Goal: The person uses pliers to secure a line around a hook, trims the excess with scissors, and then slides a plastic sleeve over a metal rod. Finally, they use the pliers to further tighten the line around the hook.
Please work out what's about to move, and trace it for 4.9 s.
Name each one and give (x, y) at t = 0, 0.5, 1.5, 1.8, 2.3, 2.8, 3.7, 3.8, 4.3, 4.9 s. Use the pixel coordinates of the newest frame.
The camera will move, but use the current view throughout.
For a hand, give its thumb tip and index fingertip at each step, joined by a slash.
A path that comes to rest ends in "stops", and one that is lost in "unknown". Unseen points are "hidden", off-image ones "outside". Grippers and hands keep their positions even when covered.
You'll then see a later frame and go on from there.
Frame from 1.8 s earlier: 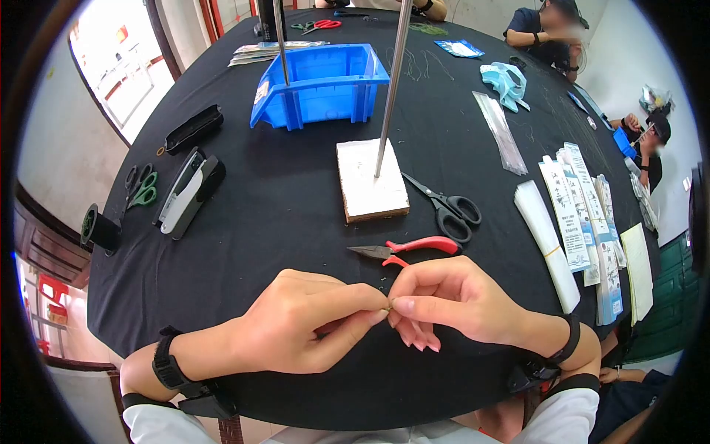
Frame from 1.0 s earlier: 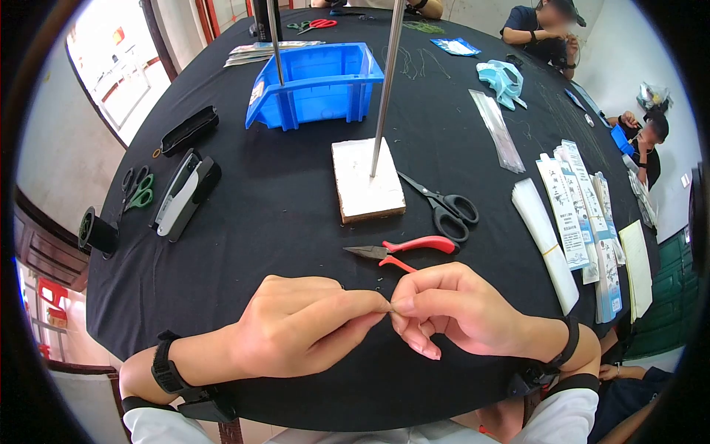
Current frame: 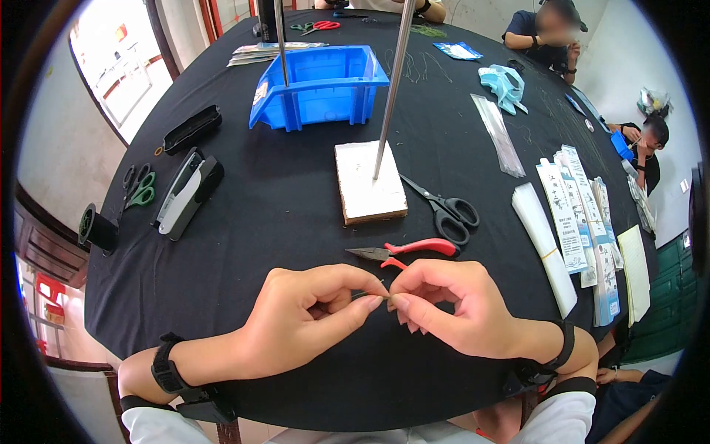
black scissors: (443, 209) (443, 209) (443, 209) (443, 209) (443, 209) (443, 209) (443, 209) (443, 209) (445, 212) (418, 263)
small fishing hook with green line: (388, 297) (385, 302) (385, 303) (384, 297) (387, 299) (387, 302) (381, 293) (376, 289) (353, 266) (342, 245)
left hand: (370, 303)/(374, 293) (371, 306)/(379, 296) (374, 310)/(374, 301) (369, 297)/(376, 293) (374, 310)/(378, 299) (372, 307)/(374, 302) (369, 300)/(369, 298) (365, 295)/(363, 294) (341, 267)/(340, 266) (330, 251)/(334, 249)
right hand: (399, 306)/(395, 303) (394, 307)/(390, 311) (404, 310)/(397, 304) (404, 305)/(399, 295) (407, 303)/(401, 299) (408, 305)/(400, 300) (424, 266)/(426, 250) (446, 241)/(454, 222) (464, 229)/(475, 217) (435, 300)/(432, 258)

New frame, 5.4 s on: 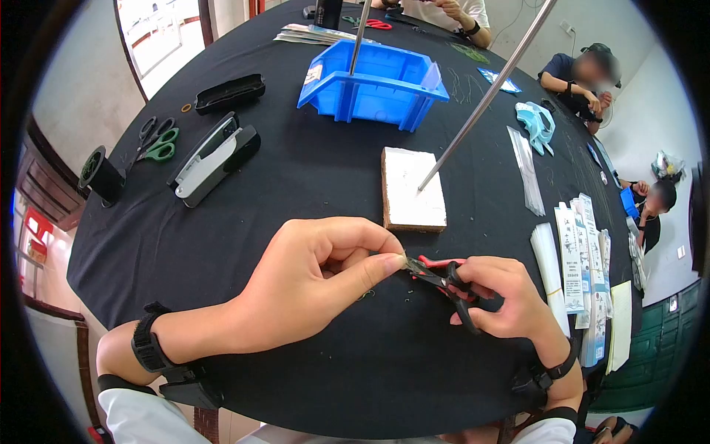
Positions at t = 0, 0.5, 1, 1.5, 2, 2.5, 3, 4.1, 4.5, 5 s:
black scissors: (451, 287) (451, 289) (450, 287) (456, 300) (457, 309) (459, 302) (475, 233) stops
small fishing hook with green line: (406, 261) (406, 261) (406, 262) (411, 271) (416, 277) (415, 268) (424, 287) (393, 289) (392, 284) (378, 272)
left hand: (398, 264)/(395, 259) (398, 264)/(394, 261) (398, 265)/(394, 262) (399, 276)/(398, 268) (403, 283)/(399, 273) (403, 275)/(398, 266) (403, 286)/(404, 277) (393, 277)/(387, 286) (401, 277)/(381, 305) (376, 259)/(373, 245)
right hand: (461, 318)/(459, 285) (454, 315)/(458, 292) (466, 311)/(458, 294) (468, 329)/(466, 316) (472, 336)/(467, 319) (471, 330)/(465, 317) (495, 256)/(501, 234) (413, 356)/(419, 348) (398, 297)/(400, 289) (385, 298)/(392, 288)

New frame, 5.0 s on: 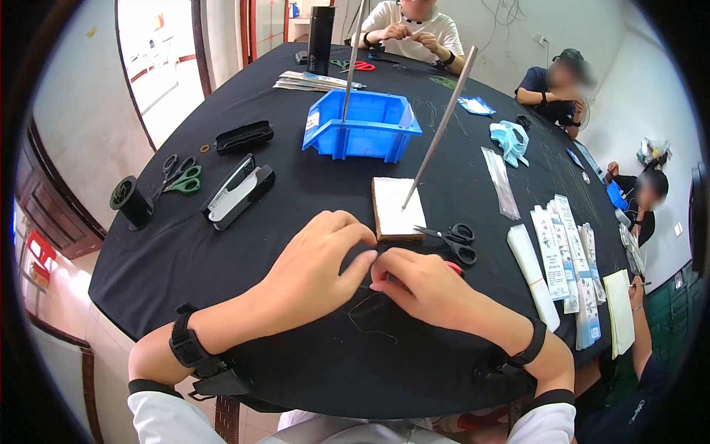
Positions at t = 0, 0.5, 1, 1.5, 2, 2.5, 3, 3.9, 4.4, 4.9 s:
small fishing hook with green line: (373, 264) (412, 254) (392, 260) (394, 278) (403, 283) (401, 281) stops
left hand: (370, 252)/(367, 244) (386, 254)/(397, 265) (385, 253)/(393, 261) (386, 280)/(391, 297) (388, 283)/(395, 296) (394, 283)/(397, 285) (393, 279)/(394, 282) stops
right hand: (380, 286)/(385, 278) (429, 258)/(433, 243) (408, 289)/(406, 279) (406, 277)/(405, 267) (411, 281)/(412, 263) (409, 280)/(411, 267) (410, 278)/(411, 267) (408, 284)/(406, 276) (408, 284)/(404, 274) (409, 271)/(407, 260)

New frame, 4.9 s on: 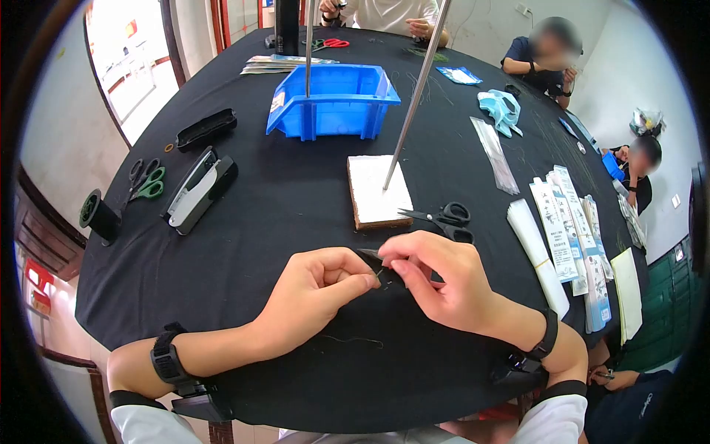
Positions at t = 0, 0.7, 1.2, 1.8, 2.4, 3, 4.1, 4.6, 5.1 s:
small fishing hook with green line: (382, 277) (395, 247) (376, 233) (386, 272) (387, 276) (381, 283) (376, 275) stops
left hand: (369, 280)/(373, 285) (382, 251)/(389, 260) (362, 238)/(368, 247) (378, 275)/(378, 277) (377, 276)/(382, 281) (379, 278)/(379, 295) (369, 276)/(373, 290) (367, 273)/(371, 284) (368, 277)/(372, 284)
right hand: (395, 268)/(390, 255) (346, 341)/(330, 330) (368, 336)/(364, 323) (400, 271)/(398, 262) (400, 267)/(398, 263) (385, 291)/(379, 282) (391, 278)/(387, 271) stops

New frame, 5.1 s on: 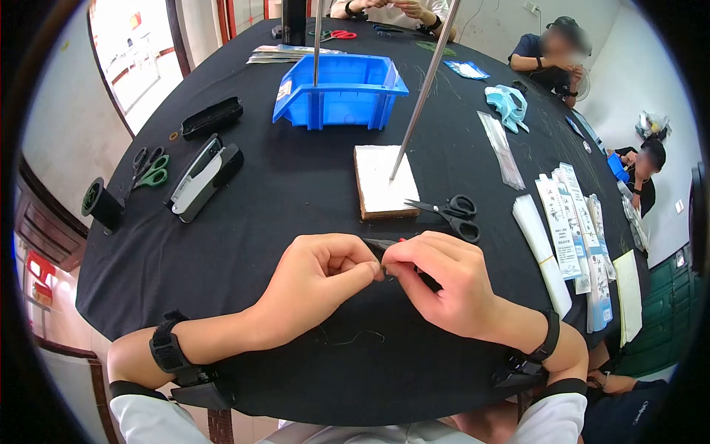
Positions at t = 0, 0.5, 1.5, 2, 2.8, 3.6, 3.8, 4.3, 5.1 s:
red-handled needle-nose pliers: (387, 245) (402, 248) (403, 245) (405, 247) (408, 245) (408, 249) stops
small fishing hook with green line: (383, 269) (373, 254) (363, 230) (362, 231) (363, 226) (367, 233) (365, 231) (362, 231) (369, 239)
left hand: (374, 267)/(377, 274) (365, 257)/(369, 266) (350, 233)/(362, 236) (351, 237)/(360, 235) (350, 233)/(361, 233) (358, 240)/(368, 241) (356, 240)/(366, 242) (356, 239)/(366, 240) (364, 246)/(370, 254)
right hand: (396, 265)/(395, 259) (412, 261)/(420, 240) (407, 279)/(410, 254) (409, 280)/(416, 254) (409, 279)/(416, 255) (407, 280)/(417, 262) (409, 278)/(417, 259) (407, 278)/(418, 259) (411, 275)/(424, 269)

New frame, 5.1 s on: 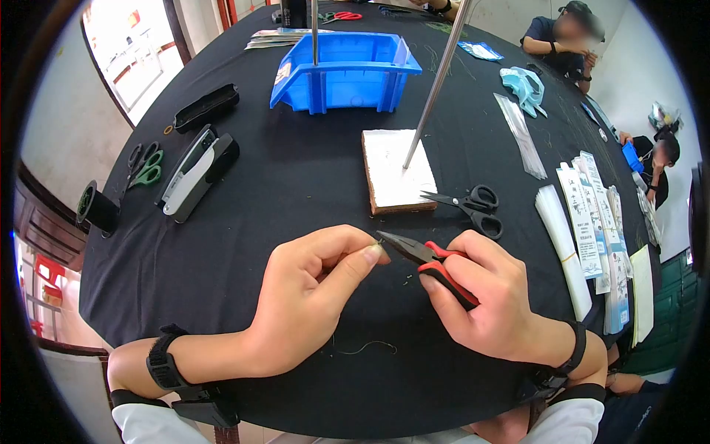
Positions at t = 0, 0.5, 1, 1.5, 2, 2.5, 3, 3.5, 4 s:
red-handled needle-nose pliers: (428, 256) (432, 250) (429, 254) (430, 244) (427, 269) (421, 275) (426, 278) stops
left hand: (373, 252)/(381, 259) (372, 246)/(379, 256) (366, 241)/(370, 251) (364, 241)/(368, 245) (362, 241)/(366, 239) (374, 255)/(374, 256) (378, 260)/(380, 254) stops
right hand: (428, 282)/(443, 276) (432, 276)/(446, 267) (425, 281)/(444, 267) (438, 272)/(434, 261) (432, 298)/(423, 292) (425, 302)/(416, 307) (431, 302)/(422, 312) stops

